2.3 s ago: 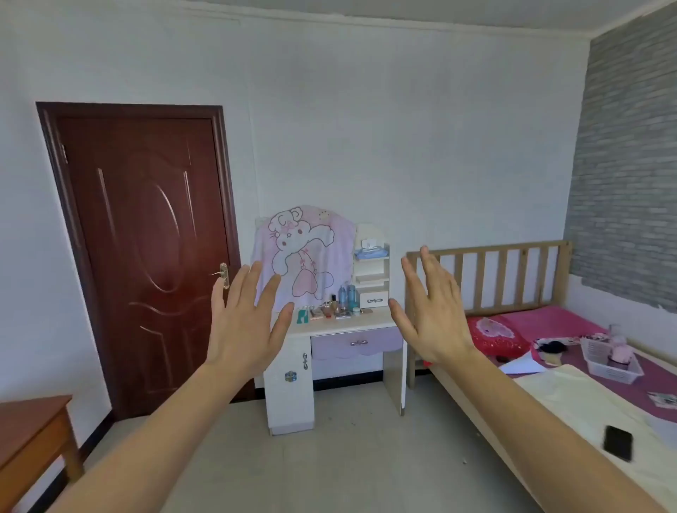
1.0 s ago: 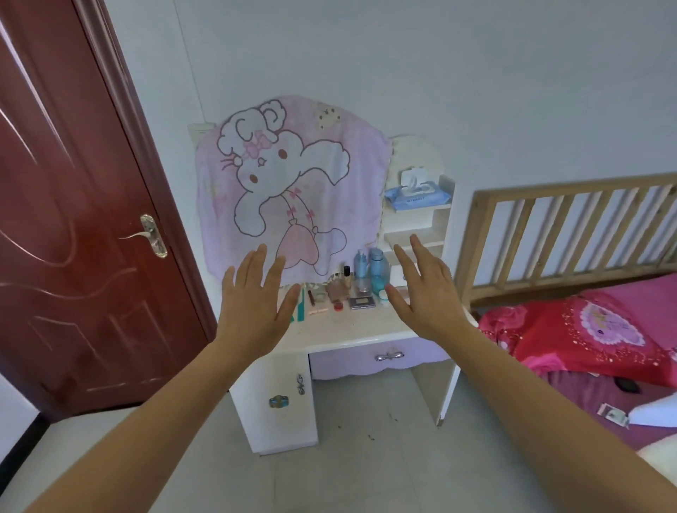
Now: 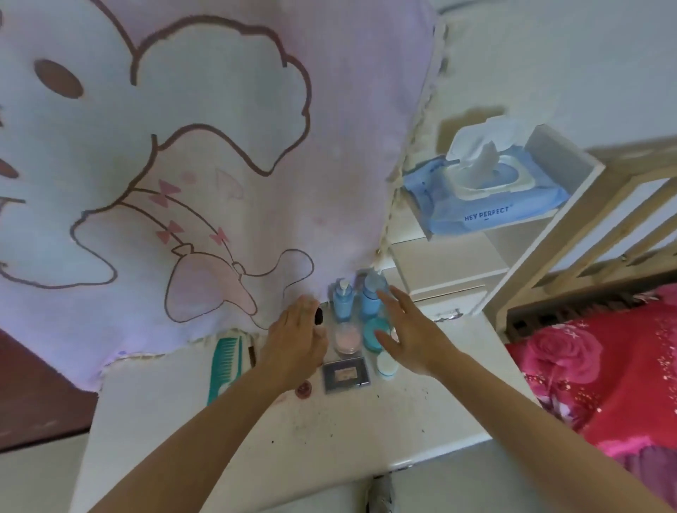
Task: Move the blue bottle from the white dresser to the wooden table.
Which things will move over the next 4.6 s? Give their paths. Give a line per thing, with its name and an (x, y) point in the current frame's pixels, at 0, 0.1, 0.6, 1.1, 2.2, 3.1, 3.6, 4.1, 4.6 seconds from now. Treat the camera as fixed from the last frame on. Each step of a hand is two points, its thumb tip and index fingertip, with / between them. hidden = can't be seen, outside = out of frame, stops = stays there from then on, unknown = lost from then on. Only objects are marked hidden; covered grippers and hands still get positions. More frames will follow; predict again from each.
blue pump bottle: (343, 299) (343, 299) (343, 299) (328, 305) hidden hidden hidden hidden hidden
left hand: (326, 336)/(319, 305) (333, 329)/(326, 293) (352, 318)/(350, 297) (331, 310)/(325, 295) unknown
right hand: (377, 329)/(381, 288) (371, 318)/(373, 276) (366, 309)/(366, 282) (359, 292)/(361, 265) unknown

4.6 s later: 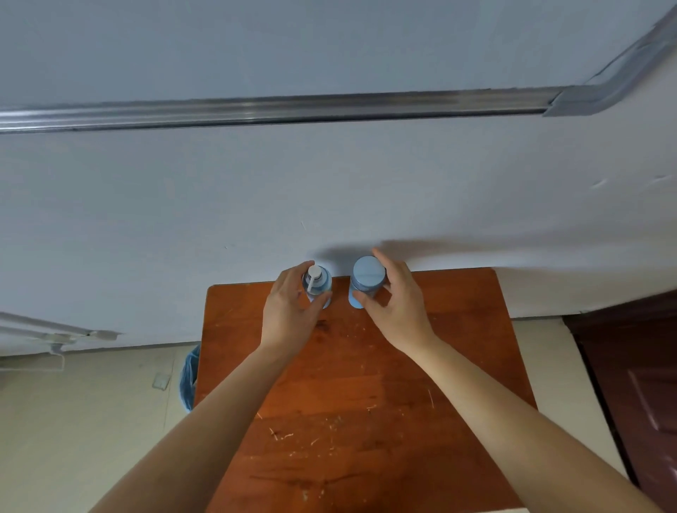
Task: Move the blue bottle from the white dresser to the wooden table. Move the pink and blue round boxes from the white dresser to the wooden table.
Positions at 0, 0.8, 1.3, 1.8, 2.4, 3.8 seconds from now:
left hand: (327, 293)/(311, 263) (468, 286)/(450, 212) unknown
right hand: (355, 292)/(375, 250) (664, 374)/outside unknown

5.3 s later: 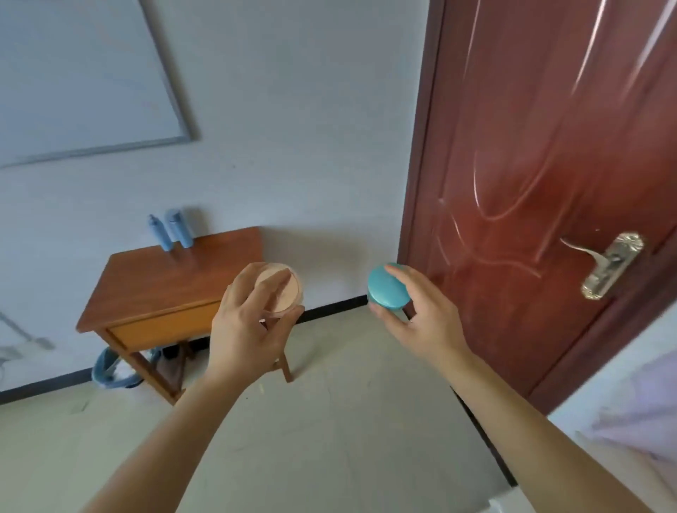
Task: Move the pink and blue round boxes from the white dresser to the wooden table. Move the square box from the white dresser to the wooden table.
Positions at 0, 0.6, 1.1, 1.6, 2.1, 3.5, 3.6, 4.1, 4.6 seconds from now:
pink round box: (277, 290) (188, 233) (165, 195) (135, 219) (143, 240) (143, 199) (143, 199) hidden hidden
teal round box: (388, 287) (246, 223) (215, 181) (192, 197) (193, 227) (186, 200) (186, 200) hidden hidden
left hand: (297, 308)/(286, 275) (205, 248)/(193, 226) (178, 204)/(162, 187) (146, 221)/(132, 210) (149, 239)/(140, 231) (223, 173)/(224, 160) (246, 171)/(249, 156) (354, 242)/(379, 226) outside/(560, 510)
right hand: (374, 303)/(390, 268) (240, 238)/(248, 217) (211, 195)/(215, 178) (189, 210)/(196, 198) (189, 236)/(199, 227) (279, 185)/(293, 173) (302, 186)/(319, 173) (380, 318)/(423, 322) outside

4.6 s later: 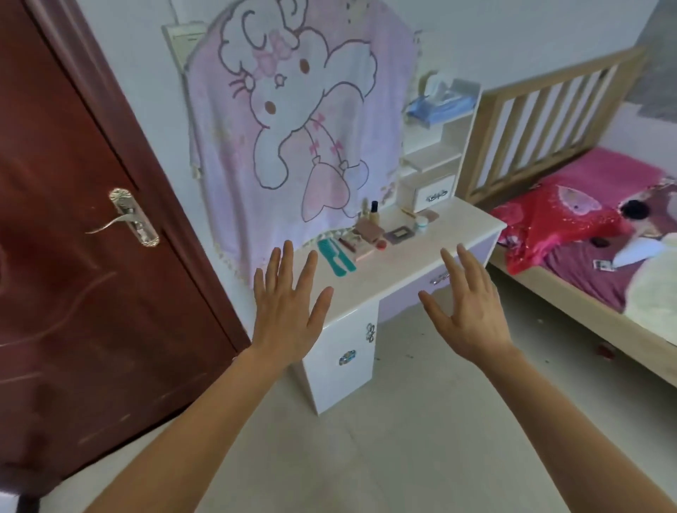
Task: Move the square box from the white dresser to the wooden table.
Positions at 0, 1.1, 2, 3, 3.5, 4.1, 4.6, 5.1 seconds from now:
flat pink rectangular box: (368, 230) (368, 230) (362, 226) (363, 220) (352, 223) (237, 312) outside hidden
dark gray square compact: (399, 235) (399, 235) (395, 238) (398, 234) (373, 225) (270, 279) outside hidden
left hand: (325, 290)/(310, 255) (377, 194)/(372, 182) (377, 232)/(370, 232) (374, 230)/(365, 222) (364, 236)/(361, 236) (257, 334)/(239, 328) outside unknown
right hand: (424, 294)/(448, 253) (413, 204)/(412, 188) (408, 243)/(396, 233) (400, 237)/(401, 229) (379, 227)/(374, 219) (285, 289)/(263, 272) outside unknown

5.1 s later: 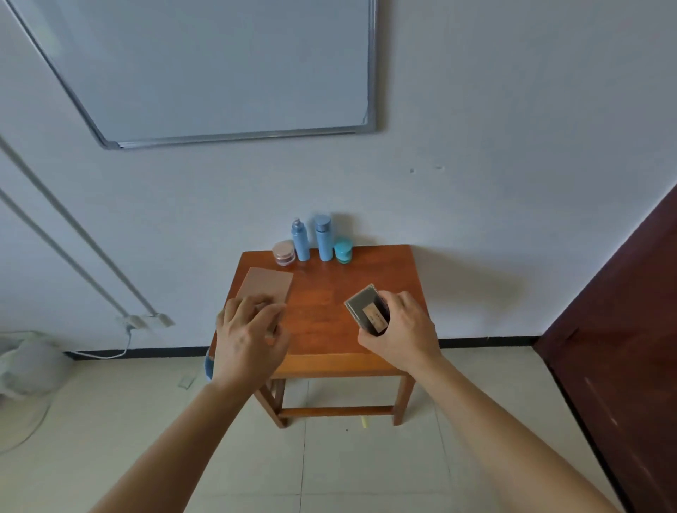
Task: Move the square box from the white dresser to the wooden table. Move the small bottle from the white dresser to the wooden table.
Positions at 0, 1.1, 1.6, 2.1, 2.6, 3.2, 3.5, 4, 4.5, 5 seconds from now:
flat pink rectangular box: (263, 293) (274, 281) (277, 272) stops
dark gray square compact: (369, 311) (314, 283) (300, 275) stops
left hand: (280, 325)/(279, 310) (279, 291)/(279, 284) (278, 280)/(282, 273) (281, 236)/(283, 224) (422, 279)/(440, 246) unknown
right hand: (360, 330)/(375, 296) (301, 279)/(319, 269) (300, 267)/(306, 256) (323, 246)/(341, 229) (499, 363)/(570, 350) unknown

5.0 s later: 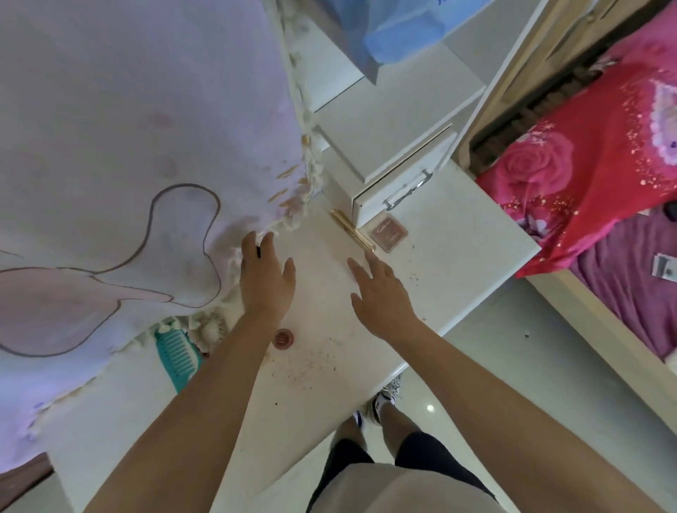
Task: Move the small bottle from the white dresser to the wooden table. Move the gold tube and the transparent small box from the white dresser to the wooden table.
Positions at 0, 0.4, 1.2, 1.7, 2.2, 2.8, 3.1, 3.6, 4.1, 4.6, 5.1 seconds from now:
small foundation bottle with black cap: (259, 253) (269, 260) outside hidden hidden hidden hidden hidden hidden hidden hidden
small jar with white lid: hidden hidden (187, 402) hidden hidden hidden hidden hidden outside hidden hidden
left hand: (288, 260)/(268, 233) (282, 272)/(284, 248) outside unknown
right hand: (354, 290)/(354, 255) (355, 285)/(345, 263) (200, 418)/(170, 384) unknown

